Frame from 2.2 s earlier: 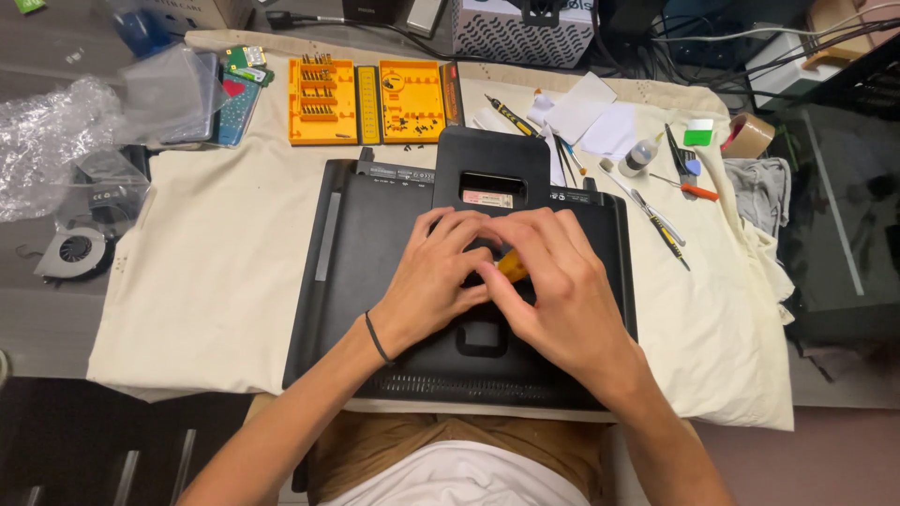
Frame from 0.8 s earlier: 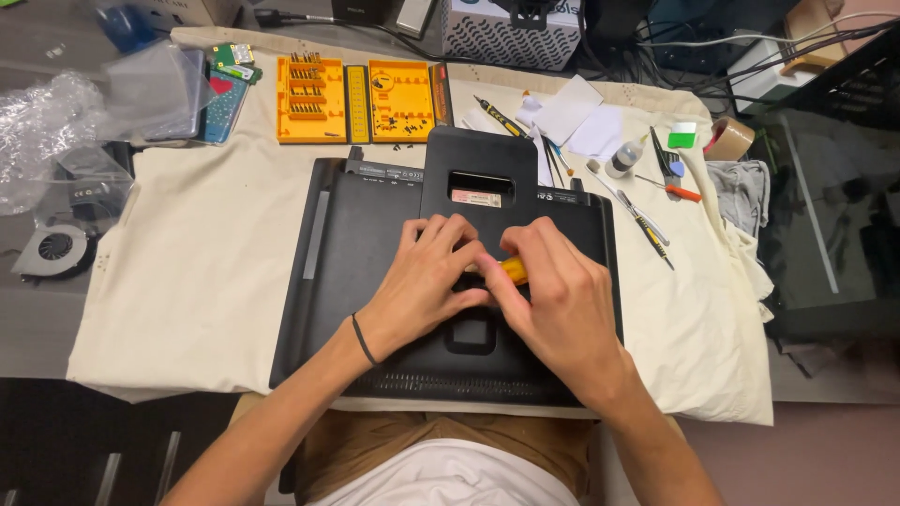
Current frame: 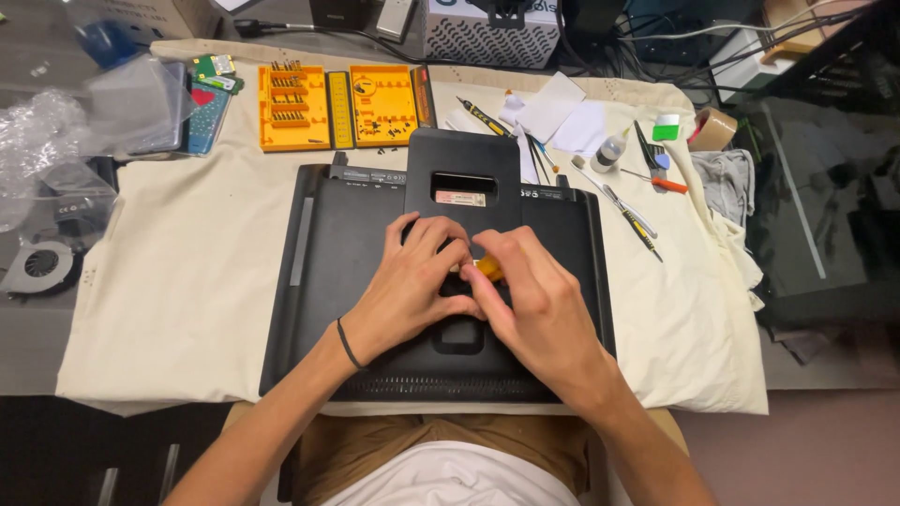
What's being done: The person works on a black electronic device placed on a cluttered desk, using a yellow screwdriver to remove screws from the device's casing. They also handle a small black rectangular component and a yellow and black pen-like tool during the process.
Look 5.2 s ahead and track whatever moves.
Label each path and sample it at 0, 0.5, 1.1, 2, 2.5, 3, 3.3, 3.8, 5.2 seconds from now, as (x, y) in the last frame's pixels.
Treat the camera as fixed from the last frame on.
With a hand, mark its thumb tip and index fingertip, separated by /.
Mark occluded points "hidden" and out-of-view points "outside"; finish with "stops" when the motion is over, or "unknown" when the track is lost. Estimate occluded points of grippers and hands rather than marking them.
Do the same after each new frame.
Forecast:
yellow-handled screwdriver: (487, 267) (538, 275) (581, 258) (492, 259) (333, 390) (267, 411) (282, 395) (249, 412) (252, 401)
left hand: (480, 300)/(457, 277) (458, 307)/(452, 272) (428, 235)/(427, 232) (288, 229)/(285, 209) (261, 373)/(269, 337) (257, 411)/(242, 354) (245, 414)/(273, 366) (263, 409)/(290, 385) (297, 391)/(301, 394)
right hand: (475, 269)/(477, 241) (539, 270)/(559, 247) (591, 256)/(624, 244) (501, 257)/(535, 224) (346, 396)/(332, 354) (266, 416)/(232, 382) (270, 404)/(255, 365) (230, 406)/(279, 420) (285, 401)/(246, 397)

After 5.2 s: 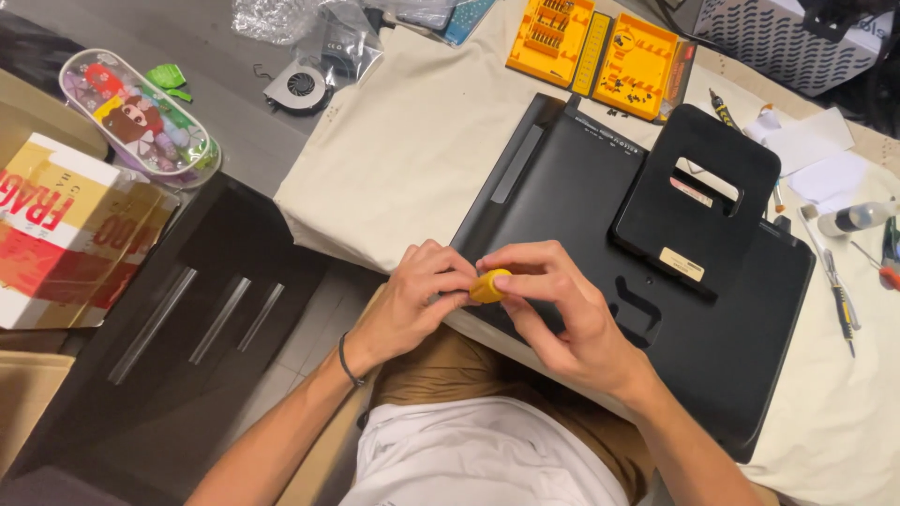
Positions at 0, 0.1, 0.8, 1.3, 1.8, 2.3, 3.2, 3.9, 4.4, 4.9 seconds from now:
yellow-handled screwdriver: (487, 287) (486, 290) (497, 295) (498, 290) (494, 282) (494, 296) (512, 291) (500, 292) (494, 295) (492, 299)
left hand: (477, 296)/(479, 300) (477, 294)/(475, 298) (396, 279)/(426, 278) (408, 273)/(432, 288) (464, 287)/(475, 284) (496, 303)/(471, 292) (391, 276)/(423, 258) (421, 267)/(446, 271) (464, 279)/(470, 282) (474, 299)/(475, 301)
right hand: (507, 301)/(491, 282) (513, 310)/(493, 287) (509, 309)/(518, 299) (509, 304)/(519, 298) (515, 292)/(514, 290) (477, 301)/(486, 291) (502, 293)/(496, 261) (490, 298)/(477, 273) (505, 303)/(474, 274) (507, 320)/(445, 290)

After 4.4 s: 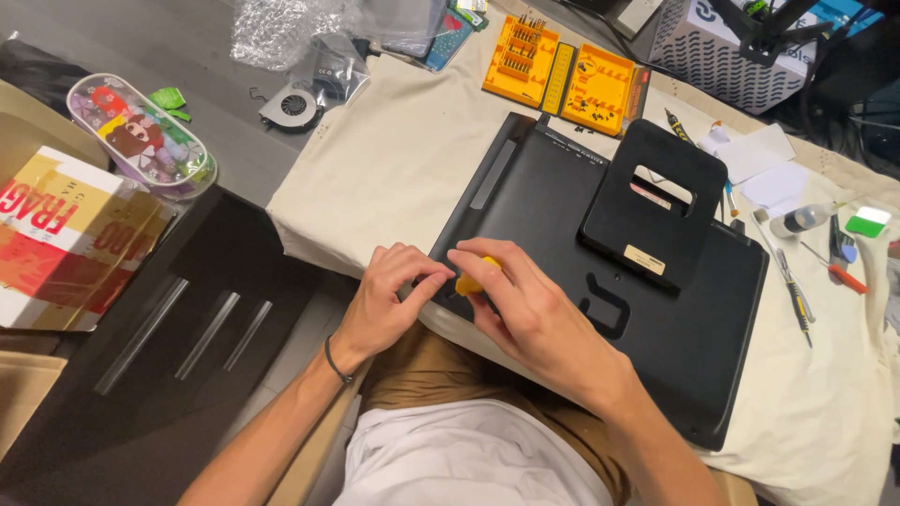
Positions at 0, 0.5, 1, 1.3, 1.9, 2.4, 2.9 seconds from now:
yellow-handled screwdriver: (470, 281) (468, 285) (466, 268) (474, 269) (464, 277) (479, 272) (508, 269)
left hand: (444, 276)/(450, 279) (454, 296)/(455, 298) (450, 288)/(446, 296) (459, 289)/(443, 287) (435, 262)/(431, 262) (438, 264)/(434, 267) (442, 278)/(447, 274)
right hand: (481, 290)/(451, 260) (483, 307)/(424, 276) (446, 285)/(430, 251) (444, 282)/(430, 254) (462, 284)/(439, 242) (480, 290)/(458, 250) (517, 283)/(523, 239)

